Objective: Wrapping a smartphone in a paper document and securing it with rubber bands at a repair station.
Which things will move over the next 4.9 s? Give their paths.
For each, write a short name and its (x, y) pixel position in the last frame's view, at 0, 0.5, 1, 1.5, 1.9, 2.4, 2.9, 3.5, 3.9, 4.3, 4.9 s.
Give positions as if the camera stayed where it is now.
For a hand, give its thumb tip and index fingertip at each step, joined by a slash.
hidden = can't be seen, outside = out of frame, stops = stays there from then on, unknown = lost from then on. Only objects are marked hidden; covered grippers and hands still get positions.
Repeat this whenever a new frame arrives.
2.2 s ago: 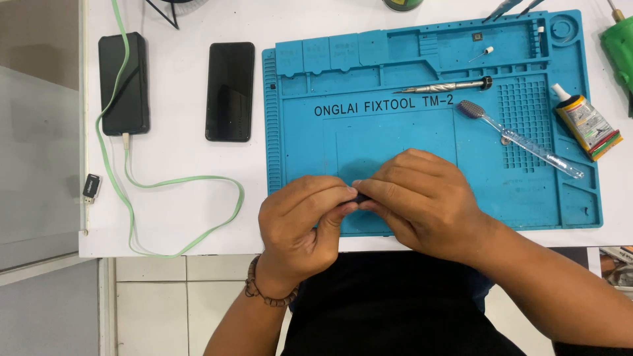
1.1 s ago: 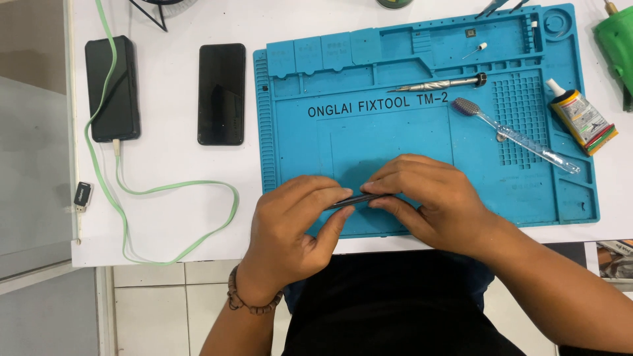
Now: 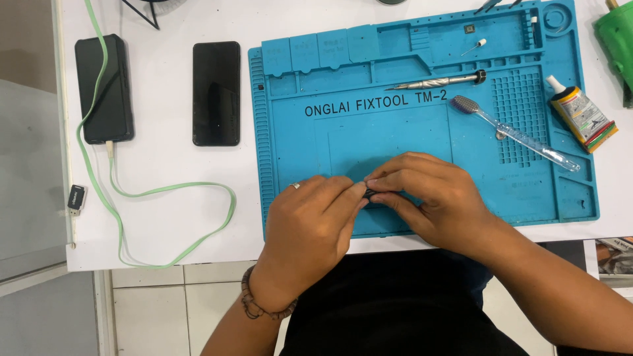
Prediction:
black smartphone with scuffed screen: (366, 196) (356, 197) (348, 201) (359, 193) (380, 196) (380, 214) (378, 206) (389, 204) (400, 197) (386, 190) (389, 194)
left hand: (362, 194)/(363, 190) (341, 204)/(336, 199) (344, 200)/(344, 197) (363, 188)/(374, 196) (386, 198)/(386, 187) (373, 213)/(379, 204) (380, 215)/(373, 189) (386, 215)/(385, 188) (398, 204)/(400, 189) (377, 191)/(380, 182) (378, 193)/(381, 184)
right hand: (371, 197)/(370, 188) (384, 200)/(379, 184) (354, 204)/(352, 194) (395, 191)/(395, 181) (404, 202)/(402, 171) (389, 218)/(385, 204) (394, 213)/(396, 197) (415, 201)/(407, 187) (425, 197)/(419, 187) (401, 195)/(400, 180) (410, 202)/(407, 185)

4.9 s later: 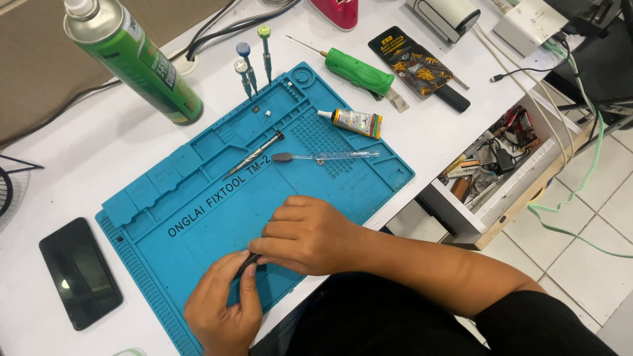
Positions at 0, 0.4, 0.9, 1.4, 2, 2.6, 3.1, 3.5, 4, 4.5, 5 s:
black smartphone with scuffed screen: (249, 261) (251, 259) (257, 252) (257, 244) (237, 230) (235, 236) (218, 234) (219, 229) (219, 244) (223, 245) (218, 229)
left hand: (248, 263)/(248, 254) (250, 262)/(248, 253) (250, 261)/(249, 253) (238, 259)/(235, 248) (200, 260)/(204, 247) (196, 266)/(194, 249) (187, 250)/(191, 241) (188, 243)/(192, 235) (194, 245)/(194, 231) (197, 245)/(203, 229) (178, 246)/(171, 226)
right hand: (256, 260)/(253, 247) (255, 259)/(253, 246) (268, 242)/(261, 237) (279, 230)/(271, 225) (272, 220)/(255, 195) (279, 210)/(274, 201) (240, 243)/(211, 210) (234, 239)/(215, 207) (244, 258)/(215, 218) (244, 263)/(214, 219) (239, 223)/(230, 213)

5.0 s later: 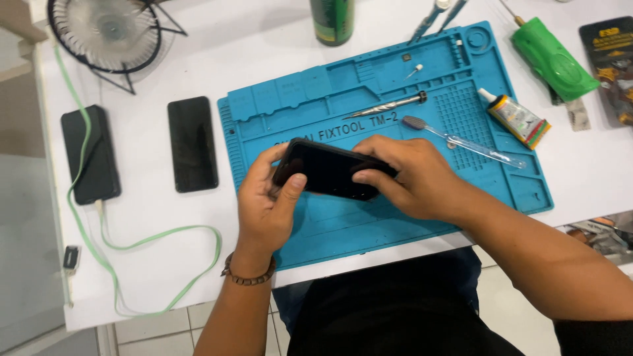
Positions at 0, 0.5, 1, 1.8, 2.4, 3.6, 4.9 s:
black smartphone with scuffed screen: (334, 170) (297, 171) (314, 123) (315, 134) (251, 156) (272, 130) (274, 120)
left hand: (295, 169)/(293, 147) (299, 172)/(289, 151) (289, 159)/(269, 129) (205, 143)/(178, 126) (225, 301)/(220, 292) (221, 134)/(223, 136) (295, 158)/(286, 137)
right hand: (356, 174)/(352, 160) (351, 172)/(346, 166) (339, 159)/(334, 146) (351, 150)/(335, 126) (294, 158)/(286, 139) (306, 151)/(302, 125) (304, 152)/(297, 152)

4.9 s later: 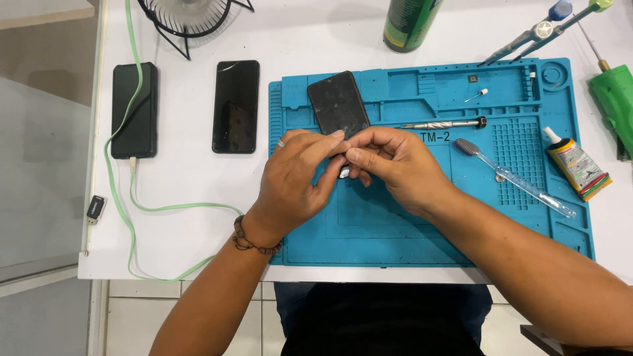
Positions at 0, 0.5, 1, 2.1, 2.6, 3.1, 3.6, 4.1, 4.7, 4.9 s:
black smartphone with scuffed screen: (342, 116) (342, 153) (342, 153) (342, 153) (342, 153) (342, 153) (342, 153) (342, 153) (322, 141) (333, 137)
left hand: (342, 156)/(343, 134) (363, 139)/(357, 121) (376, 84)/(372, 91) (382, 104)/(379, 102) (389, 125)/(372, 79) (390, 131)/(373, 93) (383, 127)/(374, 95) (241, 90)/(212, 79) (237, 99)/(214, 90) (238, 94)/(225, 85)
right hand: (350, 152)/(342, 150) (397, 85)/(401, 88) (404, 86)/(403, 83) (400, 108)/(391, 79) (389, 118)/(377, 93) (389, 114)/(379, 87) (385, 116)/(377, 90) (355, 145)/(374, 95) (349, 136)/(361, 106) (358, 126)/(363, 101)

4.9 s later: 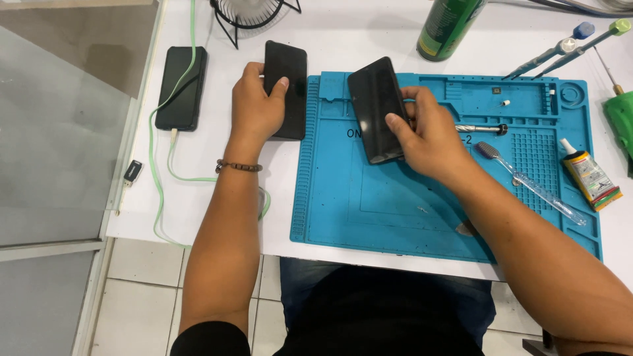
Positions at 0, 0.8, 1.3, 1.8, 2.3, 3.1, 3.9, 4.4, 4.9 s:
black smartphone with scuffed screen: (380, 110) (385, 123) (379, 126) (377, 126) (381, 126) (385, 122) (380, 126) stops
glossy black smartphone: (286, 90) (288, 117) (288, 117) (288, 117) (288, 117) (288, 117) (288, 117) (318, 115) (356, 112)
white drawer with wooden front: hidden hidden (279, 257) (236, 293) stops
white printed paper document: hidden hidden hidden (208, 275) (215, 267) (217, 272) (179, 305) (281, 240) (279, 230)
left hand: (283, 79)/(271, 71) (289, 254)/(303, 241) (266, 266)/(259, 256) (198, 297)/(189, 291) (227, 271)/(193, 261) (223, 275)/(196, 259) (154, 328)/(156, 317) (263, 268)/(251, 233) (270, 249)/(251, 226)
right hand: (390, 117)/(396, 97) (388, 129)/(407, 109) (390, 125)/(407, 99) (393, 118)/(408, 102) (394, 121)/(405, 106) (397, 118)/(400, 99) (370, 123)/(367, 91) unknown

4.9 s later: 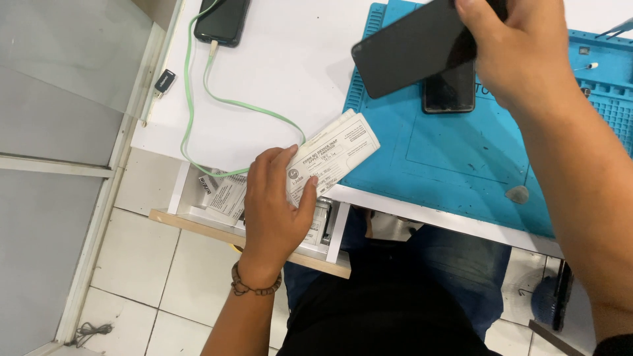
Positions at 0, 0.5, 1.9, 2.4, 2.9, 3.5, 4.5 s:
glossy black smartphone: (425, 44) (447, 94) (475, 150) (457, 146) (467, 169) (436, 171) hidden
white printed paper document: (324, 158) (335, 153) (372, 165) (427, 151) (423, 156) (415, 154) (413, 160)
left hand: (311, 178)/(295, 149) (353, 172)/(327, 124) (363, 153)/(367, 155) (429, 144)/(430, 120) (462, 154)/(461, 138) (434, 182)/(425, 144) (397, 164)/(382, 167)
right hand: outside (486, 69)/(496, 65) (510, 135)/(532, 118) (488, 139)/(491, 133) (468, 164)/(468, 152) (446, 167)/(458, 143) (429, 175)/(438, 139)

